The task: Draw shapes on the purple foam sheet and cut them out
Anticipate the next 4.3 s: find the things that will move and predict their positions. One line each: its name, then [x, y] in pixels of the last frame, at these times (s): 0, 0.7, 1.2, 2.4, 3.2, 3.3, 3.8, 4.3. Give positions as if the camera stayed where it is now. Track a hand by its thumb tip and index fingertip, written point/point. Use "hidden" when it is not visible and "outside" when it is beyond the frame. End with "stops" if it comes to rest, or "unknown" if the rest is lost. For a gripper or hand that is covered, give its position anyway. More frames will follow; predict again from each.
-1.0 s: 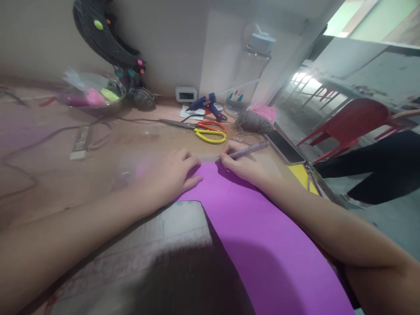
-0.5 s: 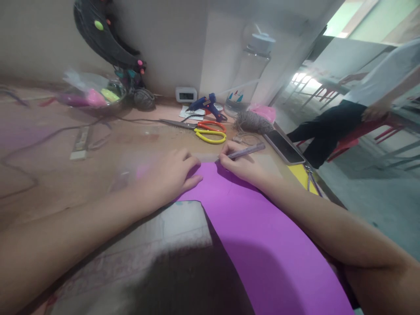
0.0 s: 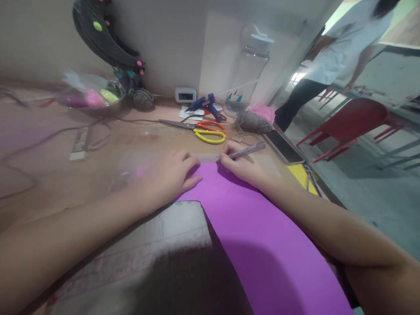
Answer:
purple foam sheet: [262, 234] [262, 234] [262, 234] [262, 234] [253, 231] [253, 227] [254, 231] [258, 233]
lilac pen: [245, 151] [246, 152] [247, 151] [254, 149] [257, 146] [261, 142] [247, 152] [245, 171]
left hand: [199, 178]/[196, 169] [199, 177]/[196, 169] [199, 177]/[196, 169] [199, 177]/[196, 168] [199, 170]/[202, 174] [200, 176]/[204, 177] [205, 195]/[213, 180] [207, 198]/[216, 183]
right hand: [222, 157]/[225, 160] [223, 156]/[226, 160] [224, 156]/[227, 160] [236, 155]/[241, 158] [233, 150]/[234, 151] [238, 141]/[235, 145] [235, 144]/[235, 142] [236, 158]/[223, 161]

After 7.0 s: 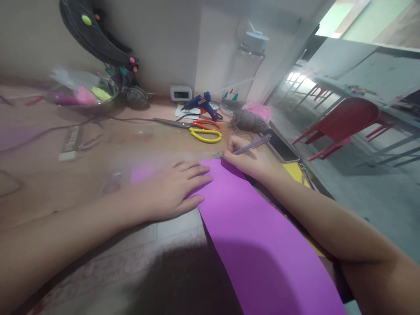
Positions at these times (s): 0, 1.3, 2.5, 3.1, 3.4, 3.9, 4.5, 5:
lilac pen: [248, 147] [261, 145] [258, 167] [250, 171] [246, 171] [249, 169] [255, 156] [263, 126]
left hand: [205, 198]/[211, 180] [201, 186]/[208, 172] [203, 191]/[212, 181] [203, 190]/[212, 180] [203, 191]/[212, 180] [203, 191]/[212, 180] [203, 191]/[212, 180] [200, 184]/[209, 174]
right hand: [226, 153]/[233, 153] [227, 143]/[237, 148] [234, 163]/[232, 164] [231, 160]/[228, 162] [230, 157]/[226, 160] [229, 158]/[227, 161] [240, 146]/[241, 147] [229, 141]/[217, 143]

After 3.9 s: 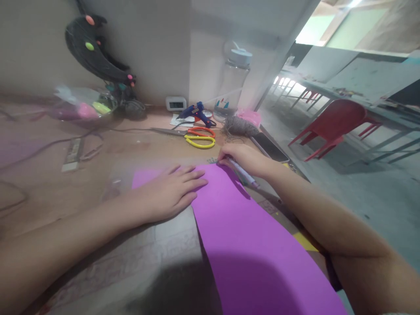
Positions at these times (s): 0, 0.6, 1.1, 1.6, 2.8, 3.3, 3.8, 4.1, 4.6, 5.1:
lilac pen: [241, 171] [247, 159] [250, 131] [251, 132] [252, 141] [241, 148] [237, 148] [238, 148] [238, 148] [242, 147]
right hand: [223, 162]/[221, 165] [232, 151]/[233, 151] [221, 146]/[210, 149] [219, 148]/[223, 151] [228, 133]/[217, 145] [214, 152]/[224, 152] [212, 153]/[223, 155] [213, 153]/[223, 155] [215, 151]/[224, 154] [223, 154]/[230, 153]

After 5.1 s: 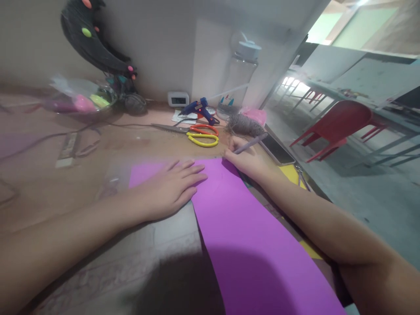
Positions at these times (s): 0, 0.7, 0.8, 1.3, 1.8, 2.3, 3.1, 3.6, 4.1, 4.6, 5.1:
lilac pen: [247, 146] [249, 145] [249, 146] [252, 143] [261, 153] [258, 153] [259, 154] [259, 154] [260, 154] [264, 152] [266, 160]
right hand: [227, 153]/[234, 153] [229, 154]/[237, 155] [231, 155]/[239, 155] [232, 155]/[242, 155] [231, 156]/[239, 155] [233, 155]/[242, 157] [235, 159]/[244, 161] [234, 156]/[243, 159] [235, 158]/[244, 160] [235, 151]/[242, 159] [239, 160]/[245, 165]

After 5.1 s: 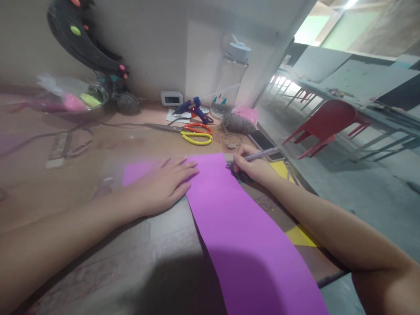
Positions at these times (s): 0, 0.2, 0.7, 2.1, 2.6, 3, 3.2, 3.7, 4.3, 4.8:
lilac pen: [257, 156] [254, 157] [257, 157] [241, 150] [243, 176] [248, 184] [244, 181] [265, 154] [245, 162] [246, 179]
right hand: [231, 157]/[238, 161] [231, 158]/[238, 163] [231, 159]/[238, 164] [227, 145]/[228, 147] [227, 165]/[225, 167] [227, 171]/[224, 174] [227, 168]/[224, 172] [239, 145]/[232, 150] [232, 152]/[231, 152] [229, 165]/[222, 167]

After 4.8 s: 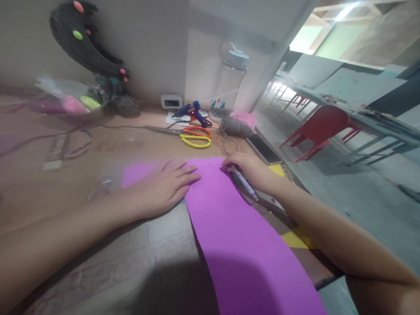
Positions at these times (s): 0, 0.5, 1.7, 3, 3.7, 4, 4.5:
lilac pen: [244, 182] [240, 186] [264, 154] [248, 158] [250, 157] stops
right hand: [227, 169]/[221, 170] [228, 168]/[223, 171] [238, 142]/[231, 151] [222, 157]/[232, 162] [225, 157]/[234, 163] [226, 156]/[235, 163] [227, 161]/[236, 167]

